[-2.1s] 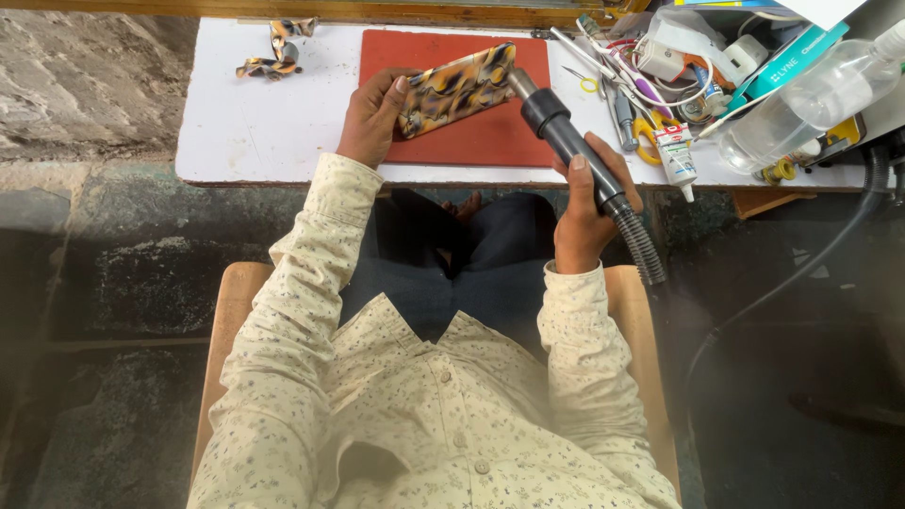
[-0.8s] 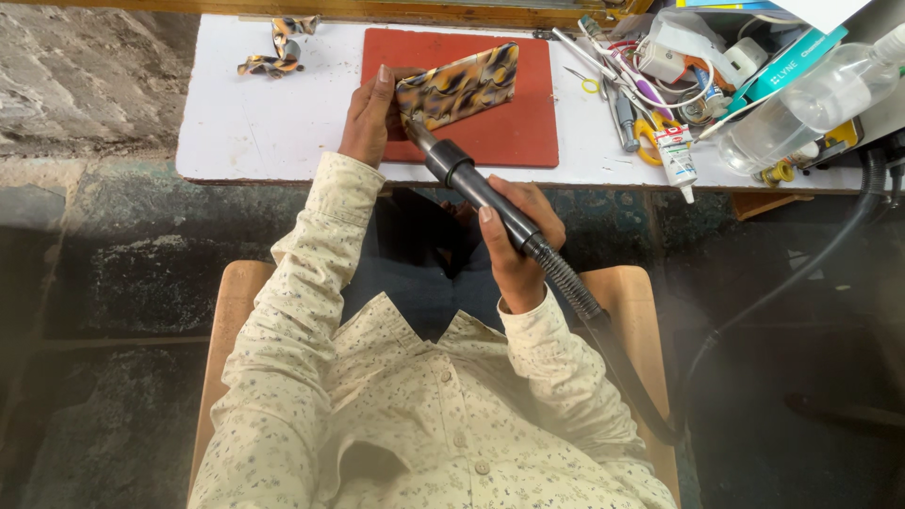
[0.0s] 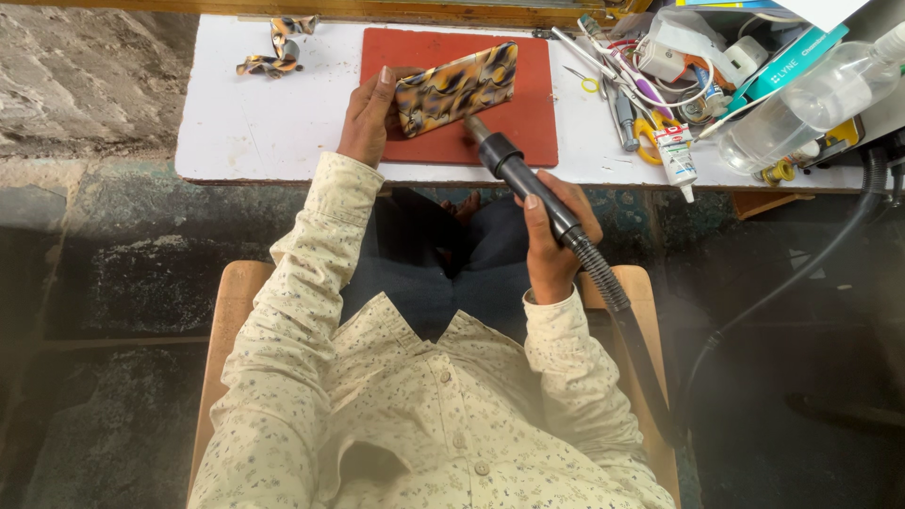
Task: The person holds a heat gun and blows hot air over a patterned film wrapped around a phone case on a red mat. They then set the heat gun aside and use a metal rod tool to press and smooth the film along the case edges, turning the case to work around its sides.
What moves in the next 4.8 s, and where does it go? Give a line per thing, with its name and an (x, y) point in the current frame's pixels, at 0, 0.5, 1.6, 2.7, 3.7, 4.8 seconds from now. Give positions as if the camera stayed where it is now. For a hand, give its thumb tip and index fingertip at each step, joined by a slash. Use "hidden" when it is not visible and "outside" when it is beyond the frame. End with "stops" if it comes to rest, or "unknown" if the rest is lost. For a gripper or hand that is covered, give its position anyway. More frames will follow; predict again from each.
phone wrapped in patterned film: (455, 89) (451, 88) (447, 69) (342, 165) (352, 150) (364, 174)
black heat gun with hose: (526, 184) (561, 154) (518, 135) (451, 240) outside hidden
left hand: (386, 59)/(426, 67) (386, 59)/(421, 67) (383, 34)/(420, 45) (264, 139)/(319, 135) (321, 156)/(315, 124) (324, 187)/(327, 162)
right hand: (531, 197)/(537, 174) (570, 167)/(579, 148) (527, 153)/(535, 128) (457, 263)/(470, 236) outside outside

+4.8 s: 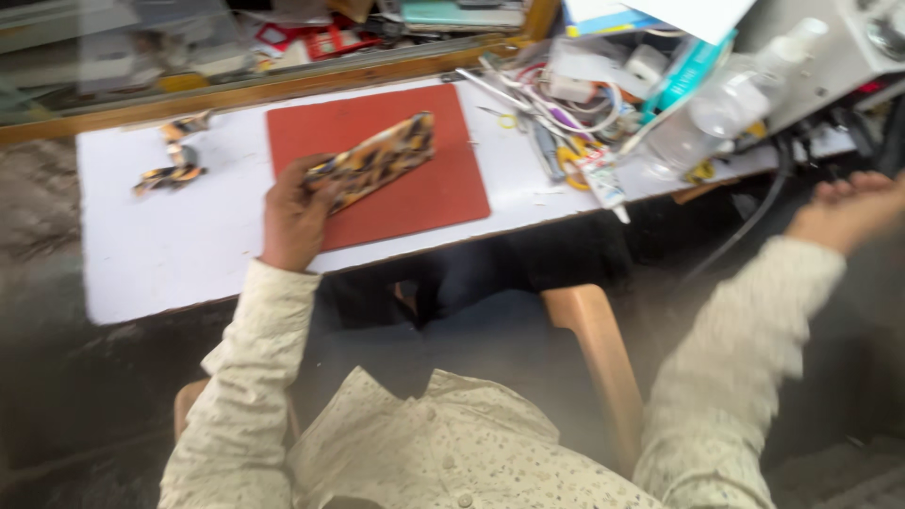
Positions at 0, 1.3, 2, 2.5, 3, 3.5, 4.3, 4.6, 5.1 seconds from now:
phone wrapped in patterned film: (371, 163) (442, 208) (446, 202) (442, 196) (438, 194) (442, 191) (437, 190) (433, 202) (421, 179)
left hand: (336, 184)/(333, 160) (375, 202)/(392, 199) (383, 209)/(398, 198) (409, 199)/(412, 198) (405, 192)/(404, 199) (390, 187)/(403, 198) (392, 185)/(403, 194) (367, 187)/(367, 160) (376, 172)/(376, 155)
right hand: outside/(896, 162) (434, 196)/(487, 157) (441, 196)/(496, 157) (431, 193)/(485, 152) (474, 173)/(476, 153) (435, 181)/(494, 149) (489, 156)/(484, 145) (472, 217)/(482, 206) (461, 239)/(496, 161)

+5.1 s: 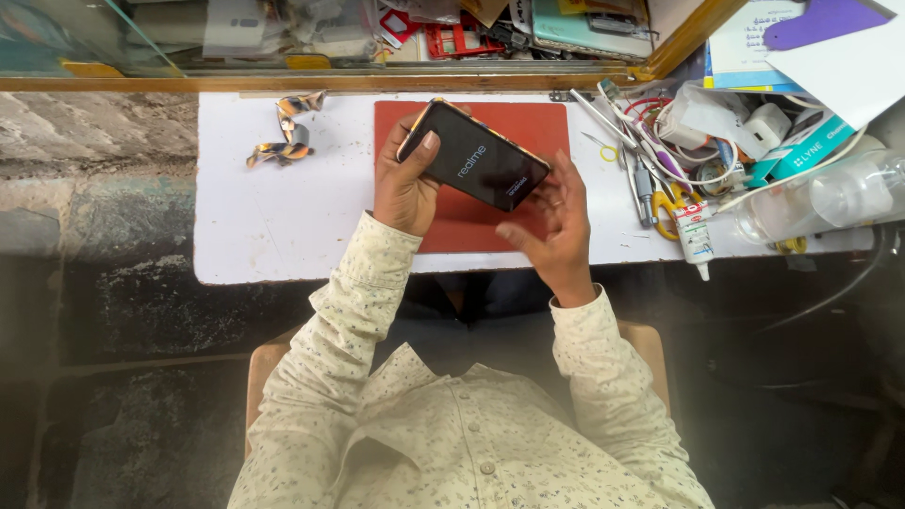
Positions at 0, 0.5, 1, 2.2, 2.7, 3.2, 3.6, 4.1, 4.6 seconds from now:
phone wrapped in patterned film: (474, 156) (479, 196) (484, 203) (493, 215) stops
silver metal rod tool (craft knife): (602, 120) (602, 120) (605, 122) (604, 220) (568, 230) (557, 221) (549, 221) stops
left hand: (429, 138)/(432, 119) (448, 204)/(451, 186) (451, 214)/(454, 194) (476, 221)/(473, 210) (481, 230)/(478, 221) stops
right hand: (501, 228)/(558, 154) (540, 211)/(550, 175) (619, 141)/(623, 127) (585, 229)/(584, 218) (525, 234)/(528, 224) (516, 232)/(514, 223) (509, 231)/(508, 223) stops

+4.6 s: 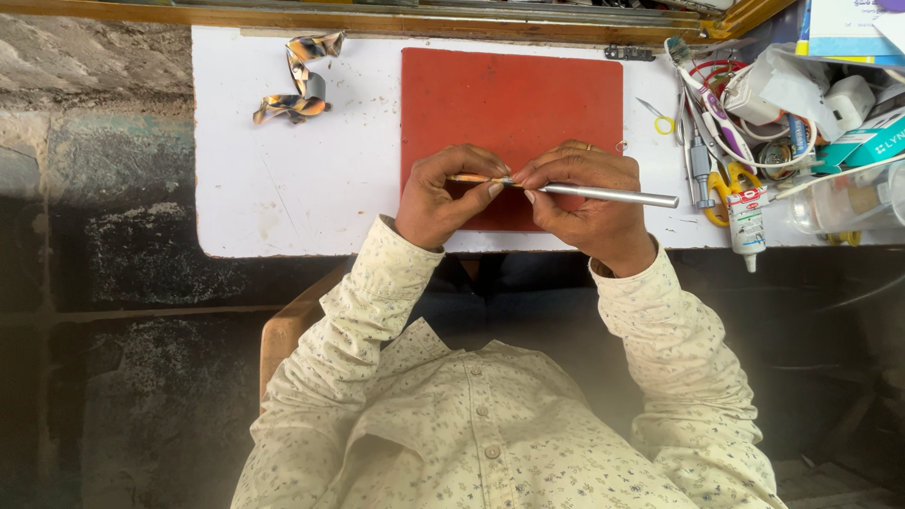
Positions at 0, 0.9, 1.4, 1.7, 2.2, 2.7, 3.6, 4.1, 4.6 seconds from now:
phone wrapped in patterned film: (515, 181) (516, 181) (516, 180) (516, 177) (519, 171) (519, 166) (518, 166) (518, 166) (529, 148)
silver metal rod tool (craft knife): (595, 192) (590, 201) (594, 199) (599, 197) (635, 206) (603, 212) (584, 220) (584, 220) (645, 163)
left hand: (497, 186)/(498, 177) (501, 185)/(500, 179) (498, 185)/(499, 179) (499, 182)/(498, 177) (502, 178)/(502, 168) (502, 169)/(502, 160) (497, 170)/(502, 162) (496, 171)/(501, 163) (497, 161)/(494, 153)
right hand: (530, 188)/(530, 185) (527, 187)/(530, 183) (530, 185)/(535, 181) (533, 182)/(539, 180) (560, 184)/(565, 174) (539, 181)/(545, 172) (523, 181)/(527, 182) (527, 179)/(531, 182) (624, 125)/(628, 107)

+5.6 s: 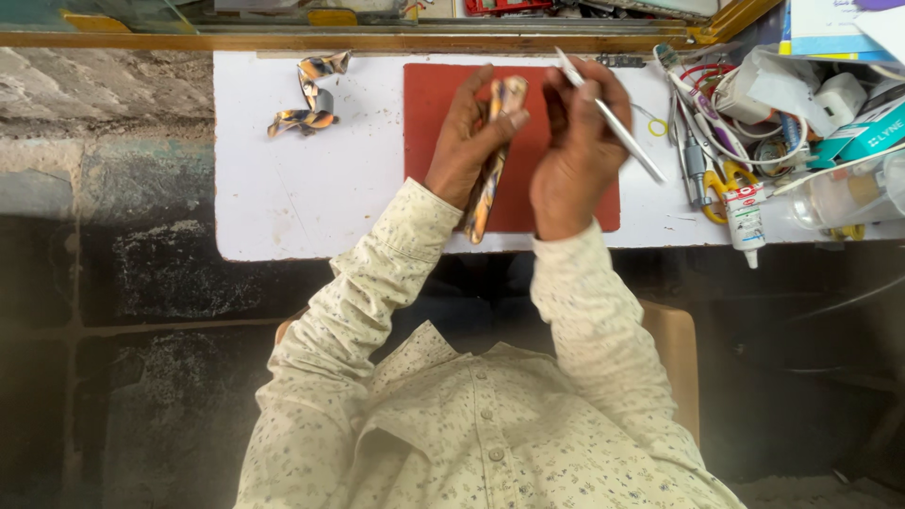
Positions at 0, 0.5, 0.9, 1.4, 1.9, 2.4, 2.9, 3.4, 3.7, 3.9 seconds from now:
phone wrapped in patterned film: (493, 158) (474, 134) (474, 136) (475, 136) (473, 136) (474, 137) (479, 134) (487, 129) (491, 133) (497, 134)
silver metal rod tool (craft knife): (609, 116) (589, 230) (580, 219) (572, 216) (570, 216) (572, 220) (579, 214) (580, 204) (580, 203) (587, 198)
left hand: (517, 118)/(489, 70) (455, 96)/(421, 78) (458, 99)/(425, 80) (465, 103)/(427, 81) (466, 104)/(426, 82) (466, 103)/(426, 83) (465, 97)/(434, 76) (477, 80)/(461, 57) (485, 79)/(483, 58) (494, 77)/(491, 58)
right hand: (586, 89)/(584, 68) (537, 193)/(544, 182) (527, 184)/(531, 172) (524, 180)/(528, 168) (521, 175)/(526, 166) (524, 183)/(530, 173) (527, 177)/(532, 166) (524, 174)/(526, 164) stops

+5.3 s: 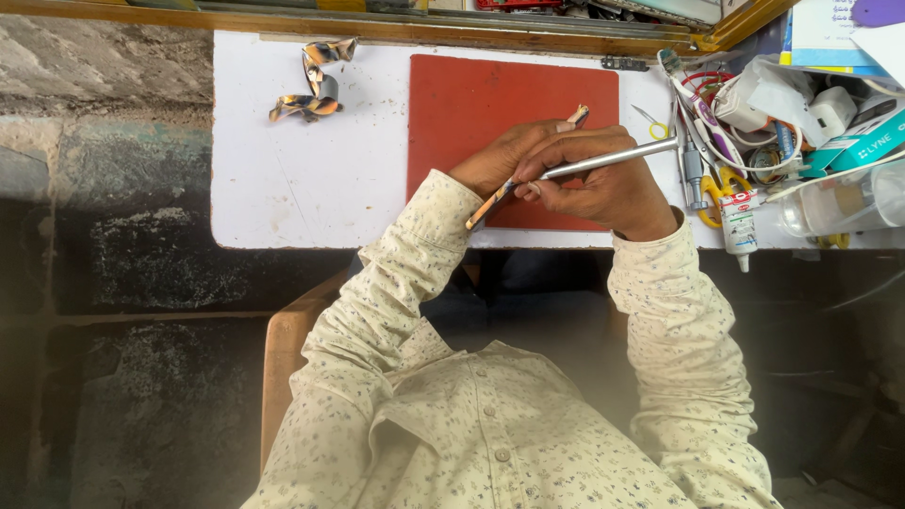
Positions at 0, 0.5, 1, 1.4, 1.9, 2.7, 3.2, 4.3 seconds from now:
phone wrapped in patterned film: (520, 173) (520, 173) (522, 147) (519, 142) (520, 144) (519, 143) (510, 132) (492, 127)
silver metal rod tool (craft knife): (600, 161) (599, 159) (630, 177) (622, 184) (616, 183) (613, 179) (603, 199) (585, 213)
left hand: (547, 119)/(577, 141) (547, 119)/(575, 146) (550, 103)/(549, 73) (547, 97)/(527, 57) (550, 100)/(533, 59) (546, 100)/(531, 64) (522, 81)/(502, 43) (490, 89)/(459, 52)
right hand: (534, 189)/(526, 177) (535, 185)/(529, 174) (554, 172)/(556, 164) (547, 172)/(547, 165) (544, 172)/(545, 165) (545, 172)/(546, 162) (537, 173)/(544, 162) (527, 180)/(533, 167)

